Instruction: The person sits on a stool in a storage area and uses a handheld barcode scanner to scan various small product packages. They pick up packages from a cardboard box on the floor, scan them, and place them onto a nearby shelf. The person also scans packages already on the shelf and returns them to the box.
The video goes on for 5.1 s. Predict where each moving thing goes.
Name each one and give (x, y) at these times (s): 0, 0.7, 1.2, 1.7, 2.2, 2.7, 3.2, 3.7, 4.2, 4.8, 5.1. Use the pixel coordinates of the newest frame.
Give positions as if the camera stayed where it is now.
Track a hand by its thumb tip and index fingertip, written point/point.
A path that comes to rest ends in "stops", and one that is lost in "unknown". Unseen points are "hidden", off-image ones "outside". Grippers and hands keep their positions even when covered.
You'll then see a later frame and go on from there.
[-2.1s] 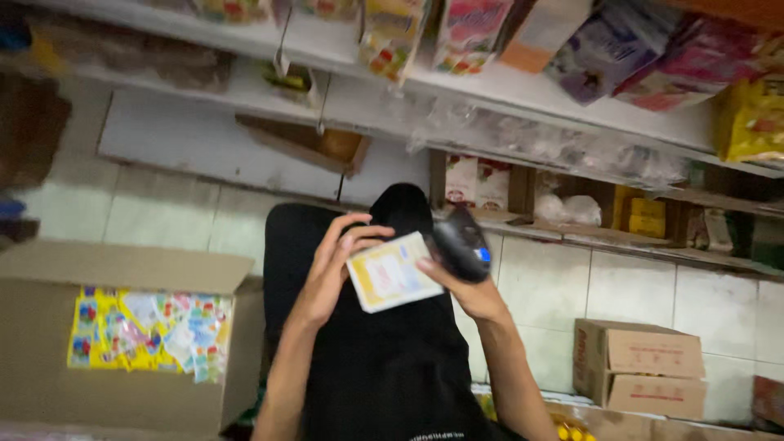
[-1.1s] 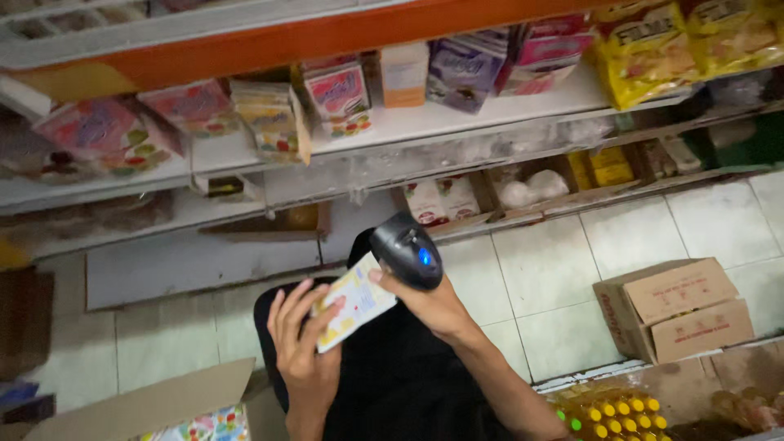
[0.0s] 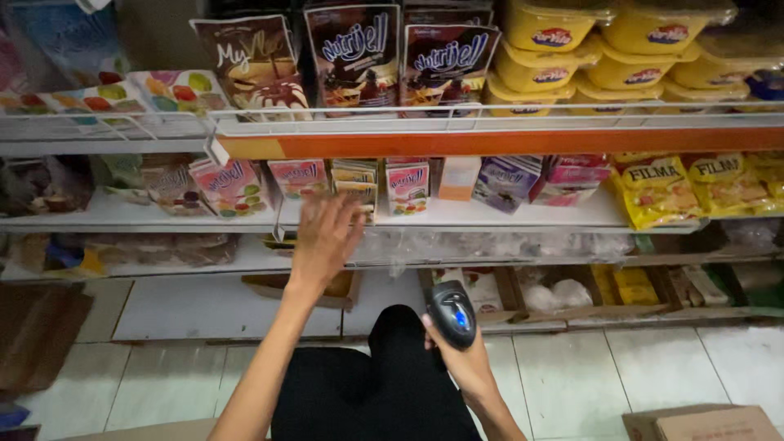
black handheld barcode scanner: (452, 315) (445, 314) (449, 314) (452, 314) (453, 312) (373, 359) outside outside outside outside outside
yellow and white jelly powder packet: (359, 203) (358, 191) (371, 190) (370, 190) (362, 189) hidden hidden hidden hidden hidden hidden
left hand: (364, 218)/(358, 201) (371, 223)/(365, 215) (367, 197)/(365, 176) (354, 195)/(352, 174) (357, 189)/(354, 161) (230, 400)/(214, 395) outside outside outside outside outside
right hand: (425, 318)/(428, 317) (419, 324)/(425, 331) (423, 320)/(428, 326) (427, 322)/(431, 330) (431, 320)/(434, 326) (345, 373)/(352, 377) outside outside outside outside outside

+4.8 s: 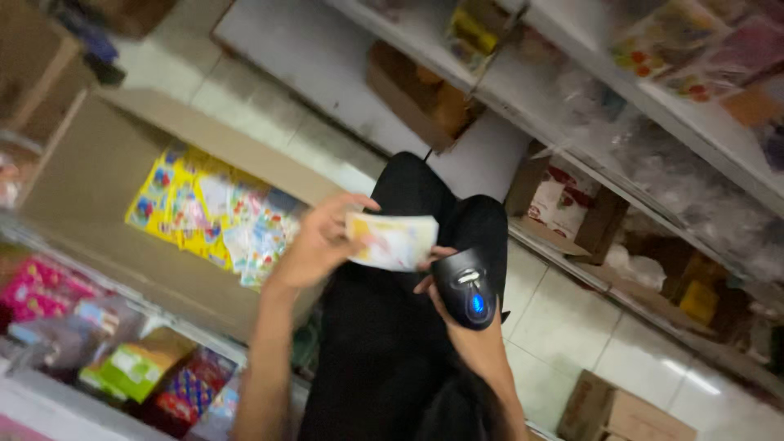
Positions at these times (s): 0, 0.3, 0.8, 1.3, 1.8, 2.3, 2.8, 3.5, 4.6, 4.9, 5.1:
black handheld barcode scanner: (466, 289) (546, 292) (583, 316) (609, 321) (607, 315) (625, 334) (597, 362) (528, 403) (572, 293) (633, 234) (637, 174)
yellow and white jelly powder packet: (391, 241) (523, 290) (615, 323) (625, 344) (636, 354) (685, 422) outside (624, 377) (588, 270) (697, 133) outside
left hand: (374, 235)/(373, 200) (466, 274)/(471, 249) (531, 291)/(543, 248) (527, 279)/(534, 240) (529, 277)/(530, 251) (512, 287)/(528, 267) (513, 357)/(530, 283) (503, 329)/(515, 283) (505, 255)/(506, 252) (592, 189)/(627, 157) (622, 110)/(675, 75)
right hand: (429, 281)/(433, 261) (510, 293)/(517, 290) (551, 310)/(553, 311) (601, 334)/(606, 329) (595, 333)/(603, 322) (601, 347)/(614, 331) (561, 354)/(561, 357) (527, 421)/(538, 393) (522, 286)/(535, 282) (590, 215)/(609, 212) (633, 153)/(665, 142)

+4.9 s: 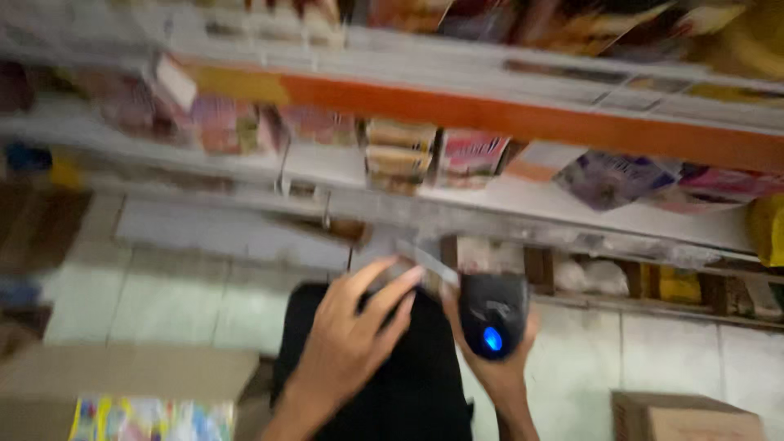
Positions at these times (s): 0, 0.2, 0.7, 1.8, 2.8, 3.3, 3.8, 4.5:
black handheld barcode scanner: (492, 316) (443, 277) (452, 315) outside outside outside outside (476, 401)
yellow and white jelly powder packet: (426, 261) (434, 169) (423, 154) (413, 105) hidden hidden hidden (446, 153)
yellow and white jelly powder packet: hidden hidden hidden hidden (213, 394) (213, 379) (174, 439) (424, 390)
left hand: (404, 311)/(411, 277) (405, 225)/(420, 190) (392, 203)/(396, 171) (429, 149)/(432, 130) (134, 381)/(146, 380) (233, 379)/(195, 368) outside/(165, 374) (420, 389)/(415, 344)
right hand: (446, 311)/(463, 300) (437, 255)/(454, 240) (437, 306)/(440, 285) (496, 417)/(510, 418) outside outside outside/(295, 436) (450, 403)/(434, 377)

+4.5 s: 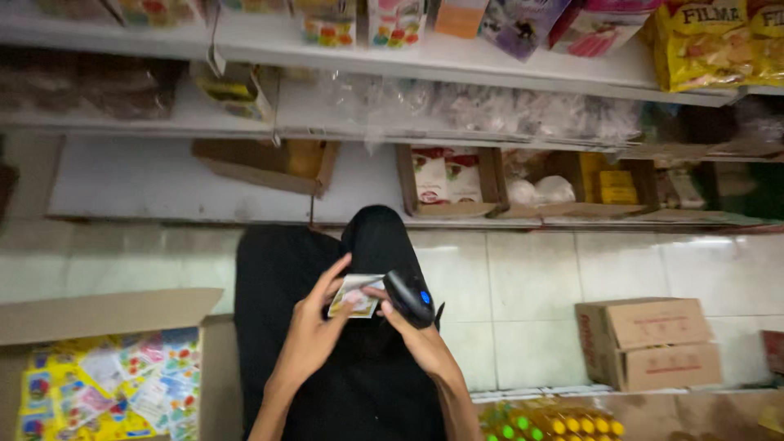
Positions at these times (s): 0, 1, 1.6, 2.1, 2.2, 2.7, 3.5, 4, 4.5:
black handheld barcode scanner: (410, 298) (353, 287) (367, 281) (386, 274) (390, 278) (391, 275) (436, 165) (489, 172) (488, 173)
yellow and white jelly powder packet: (358, 295) (328, 248) (325, 261) (268, 270) (296, 282) (321, 259) (348, 85) outside (335, 2)
left hand: (355, 298)/(344, 256) (330, 270)/(316, 241) (328, 274)/(313, 244) (256, 274)/(267, 268) (280, 273)/(272, 272) (323, 270)/(319, 266) (306, 102)/(322, 80) outside (325, 27)/outside
right hand: (384, 302)/(369, 286) (340, 306)/(346, 302) (350, 289)/(358, 299) (368, 279)/(374, 274) (376, 277)/(379, 274) (384, 272)/(383, 276) (389, 177)/(404, 184) (433, 179)/(441, 177) (428, 186)/(432, 180)

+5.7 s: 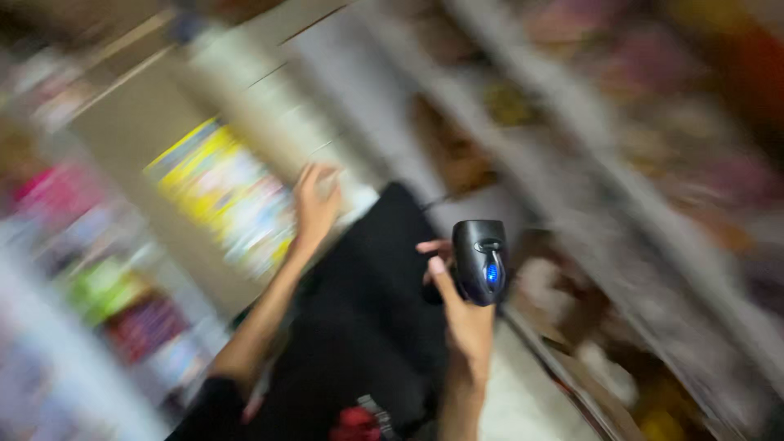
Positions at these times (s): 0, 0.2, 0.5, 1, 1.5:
black handheld barcode scanner: (479, 261) (348, 293) (277, 310) (252, 306) (326, 284)
yellow and white jelly powder packet: hidden hidden hidden (200, 212) (259, 214)
left hand: (340, 178)/(337, 169) (241, 169)/(237, 167) (185, 178)/(158, 170) (207, 208)/(185, 193) (256, 216)/(262, 190)
right hand: (431, 266)/(440, 260) (318, 306)/(317, 281) (280, 322)/(253, 294) (264, 320)/(244, 288) (318, 301)/(314, 269)

